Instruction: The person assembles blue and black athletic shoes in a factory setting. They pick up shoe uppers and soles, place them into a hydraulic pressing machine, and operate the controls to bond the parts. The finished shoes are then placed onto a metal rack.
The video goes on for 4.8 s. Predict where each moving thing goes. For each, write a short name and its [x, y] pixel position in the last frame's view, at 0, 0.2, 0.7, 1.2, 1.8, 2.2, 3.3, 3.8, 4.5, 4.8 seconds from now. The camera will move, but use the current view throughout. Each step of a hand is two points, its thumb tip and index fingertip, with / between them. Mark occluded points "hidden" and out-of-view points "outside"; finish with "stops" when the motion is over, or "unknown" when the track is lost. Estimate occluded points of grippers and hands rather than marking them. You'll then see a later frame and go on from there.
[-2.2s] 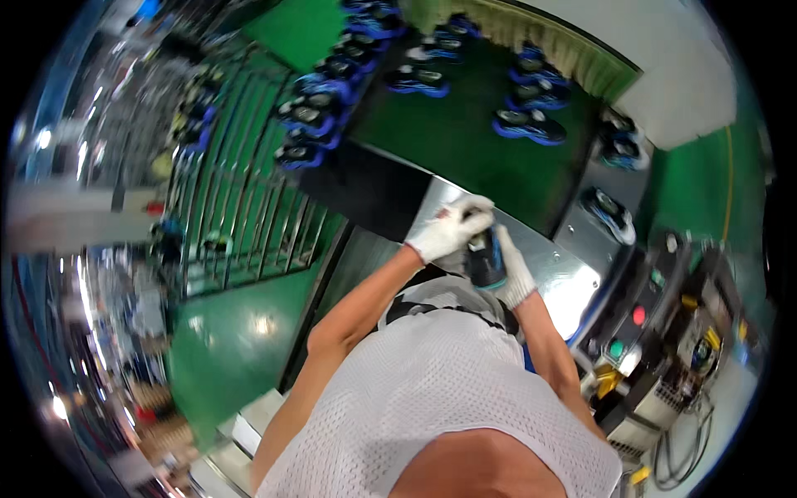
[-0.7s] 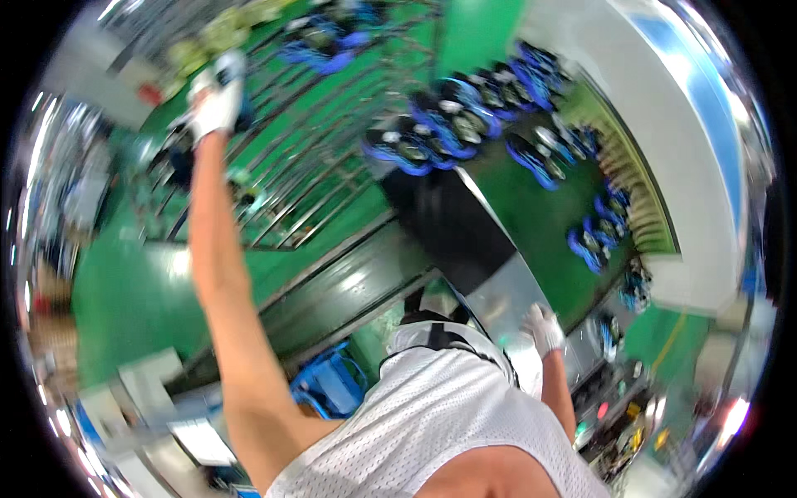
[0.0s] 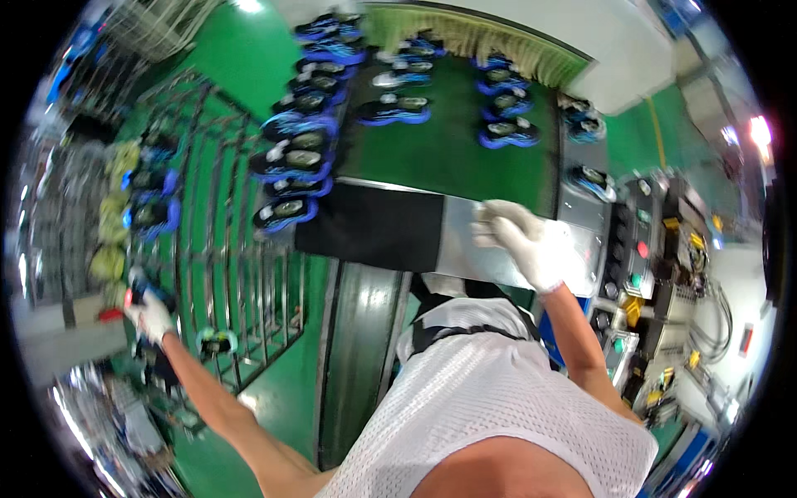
black and turquoise sneaker with white toe: [158, 143] [158, 143] [158, 143] [158, 143] [158, 143] [158, 141] [524, 224] [534, 208] [504, 184] [497, 187]
left hand: [140, 291]/[127, 295] [178, 284]/[157, 280] [423, 290]/[405, 274] [381, 256]/[362, 243] [153, 140]/[139, 142] [135, 136]/[130, 140] [512, 193]/[510, 183] [527, 202]/[516, 187] [501, 179]/[491, 179] [498, 185]/[478, 183]
right hand: [500, 222]/[489, 209] [516, 298]/[490, 274] [575, 388]/[579, 385] [536, 209]/[533, 192] [559, 271]/[562, 270] [522, 231]/[525, 219] [545, 206]/[521, 214] [554, 205]/[535, 211] [528, 177]/[530, 173] [576, 128]/[596, 143]

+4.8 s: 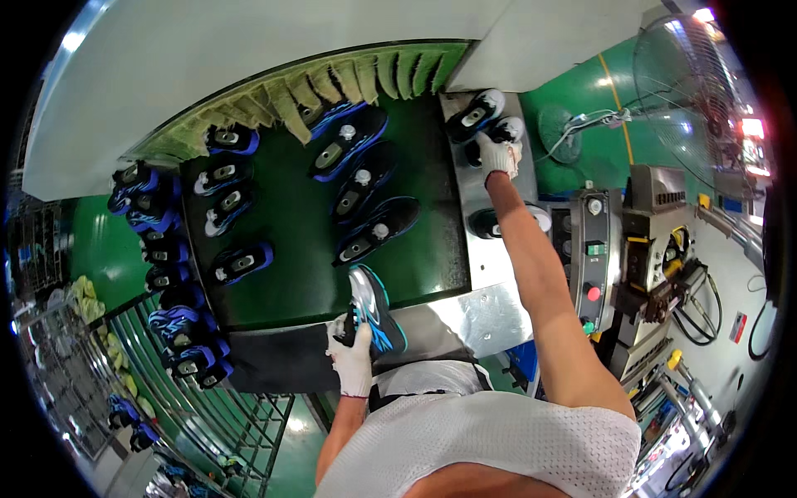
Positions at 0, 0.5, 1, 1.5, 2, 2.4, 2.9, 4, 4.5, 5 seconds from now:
black and turquoise sneaker with white toe: [371, 309] [366, 331] [359, 422] outside outside outside hidden hidden hidden hidden
black and turquoise sneaker with white toe: [498, 137] [515, 203] [369, 400] [398, 470] outside outside hidden hidden hidden hidden
black sneaker with blue sole: [240, 263] [240, 263] [240, 263] [240, 263] [240, 263] [240, 263] [240, 263] [251, 280] [515, 371] [592, 437]
left hand: [365, 324]/[347, 315] [368, 349]/[344, 337] [367, 432]/[352, 431] outside outside outside [390, 423]/[376, 414] [240, 273]/[233, 268] [495, 389]/[505, 384] [630, 410]/[644, 402]
right hand: [480, 134]/[516, 142] [522, 215]/[521, 196] [392, 411]/[371, 393] [413, 475]/[401, 464] outside [408, 494]/[397, 490] [456, 336]/[457, 318] [481, 387]/[490, 376] [481, 385]/[501, 362] [572, 440]/[569, 433]

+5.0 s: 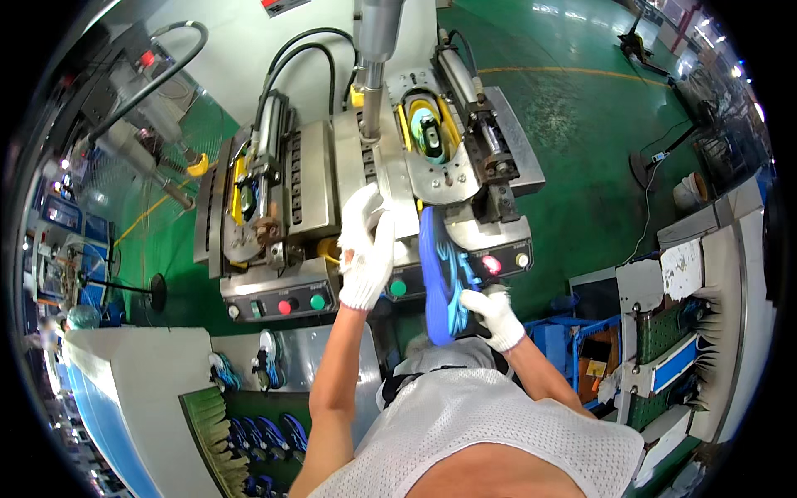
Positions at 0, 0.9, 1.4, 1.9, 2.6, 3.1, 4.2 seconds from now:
black sneaker with blue sole: [446, 274] [462, 127] [434, 125] hidden hidden hidden hidden
mint green and black sneaker: [427, 131] [405, 153] [324, 410] [337, 419] [341, 409] [354, 450] [367, 455]
left hand: [389, 216]/[373, 188] [406, 180]/[385, 172] [341, 417]/[324, 421] [355, 406]/[351, 415] [357, 387]/[351, 397] [362, 424]/[355, 438] outside
right hand: [461, 299]/[458, 295] [487, 170]/[489, 163] [431, 125]/[448, 115] [388, 215]/[391, 176] [367, 343]/[342, 330] [360, 372]/[342, 360] [376, 444]/[358, 425]

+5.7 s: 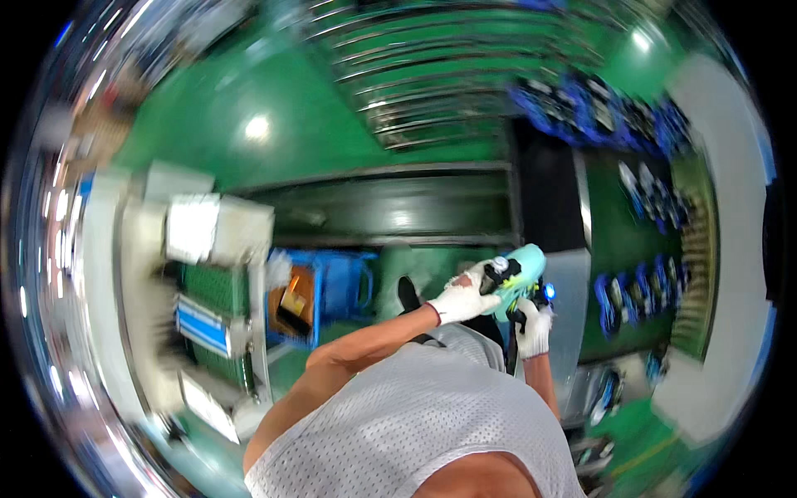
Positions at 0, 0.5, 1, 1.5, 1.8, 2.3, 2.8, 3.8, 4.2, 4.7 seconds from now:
mint green and black sneaker: [528, 303] [236, 283] [188, 358] hidden hidden hidden hidden hidden hidden hidden
mint green and black sneaker: [511, 274] [210, 363] [195, 284] hidden hidden hidden hidden hidden hidden hidden
black and turquoise sneaker with white toe: [635, 193] [635, 193] [635, 193] [635, 193] [635, 193] [629, 197] [644, 234] outside outside outside
black sneaker with blue sole: outside outside outside outside outside outside outside outside outside [589, 463]
left hand: [498, 300]/[486, 262] [246, 370]/[234, 374] [193, 359]/[191, 369] [435, 275]/[441, 259] [564, 255]/[571, 235] [631, 199]/[628, 177] [643, 219]/[646, 216] outside outside [593, 454]/[606, 454]
right hand: [518, 303]/[525, 289] [256, 300]/[241, 268] [207, 317]/[201, 291] [528, 301]/[531, 295] [536, 376]/[538, 376] [467, 405]/[461, 409] [532, 375]/[524, 380] outside outside outside

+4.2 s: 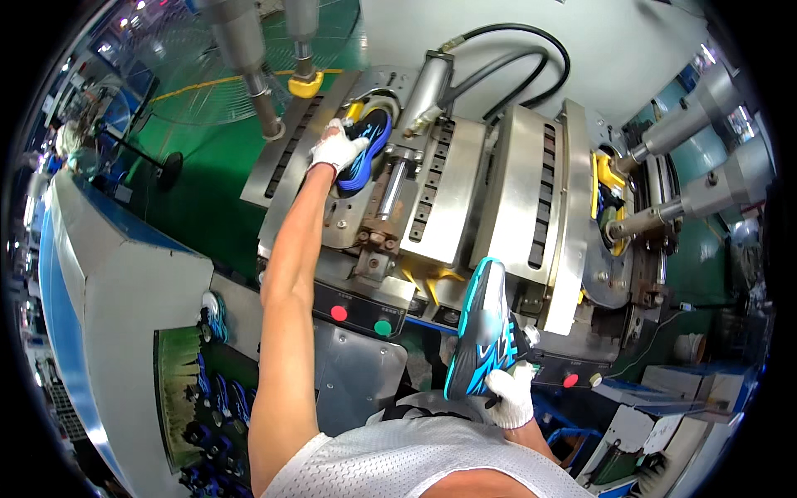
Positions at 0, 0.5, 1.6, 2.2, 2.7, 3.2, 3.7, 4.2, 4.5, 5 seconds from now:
black sneaker with blue sole: [606, 205] [606, 205] [606, 205] [606, 205] [606, 205] [606, 205] [606, 205] [589, 230] [500, 352] [349, 409]
black and turquoise sneaker with white toe: [486, 330] [336, 164] [365, 119] stops
black sneaker with blue sole: [362, 147] [294, 336] [324, 425] [328, 432] stops
black and turquoise sneaker with white toe: [233, 467] [233, 467] [233, 467] [242, 463] [240, 459] [392, 420] [599, 381] [618, 354] [578, 219] [583, 183]
left hand: [362, 143]/[338, 125] [294, 362]/[270, 342] [346, 428]/[324, 433] [244, 465]/[239, 472] [243, 467]/[235, 465] [425, 449]/[433, 445] [585, 235]/[559, 205] [582, 231]/[563, 212] [479, 377]/[469, 334] [363, 415]/[341, 416]
right hand: [488, 375]/[480, 336] [343, 155]/[345, 150] [333, 217]/[341, 177] [429, 349]/[424, 314] [366, 451]/[375, 417] [414, 435]/[427, 403] [570, 410]/[572, 388] [598, 377]/[603, 363] [584, 218]/[585, 211] [572, 183]/[580, 175]

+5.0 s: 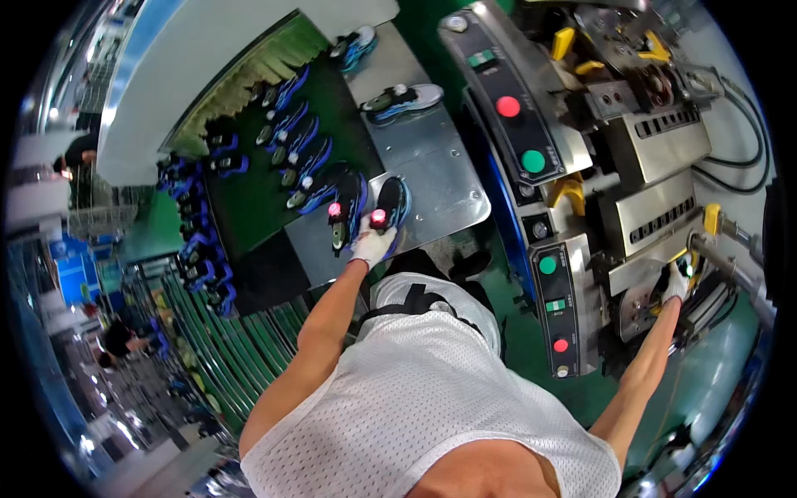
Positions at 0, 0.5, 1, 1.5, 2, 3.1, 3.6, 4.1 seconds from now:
black sneaker with blue sole: [318, 188] [318, 188] [325, 181] [314, 184] [435, 214] [539, 223] [540, 214] [552, 230]
left hand: [393, 228]/[372, 212] [370, 238]/[364, 218] [324, 192]/[318, 171] [289, 181]/[302, 159] [407, 161]/[428, 149] [397, 219]/[385, 195] [388, 214]/[383, 192] [387, 214]/[385, 195]
right hand: [678, 259]/[683, 265] [522, 265]/[560, 242] [399, 236]/[430, 214] [386, 212]/[389, 207] [444, 251]/[449, 222] [531, 265]/[541, 246] [535, 252]/[539, 230] [544, 270]/[549, 265]

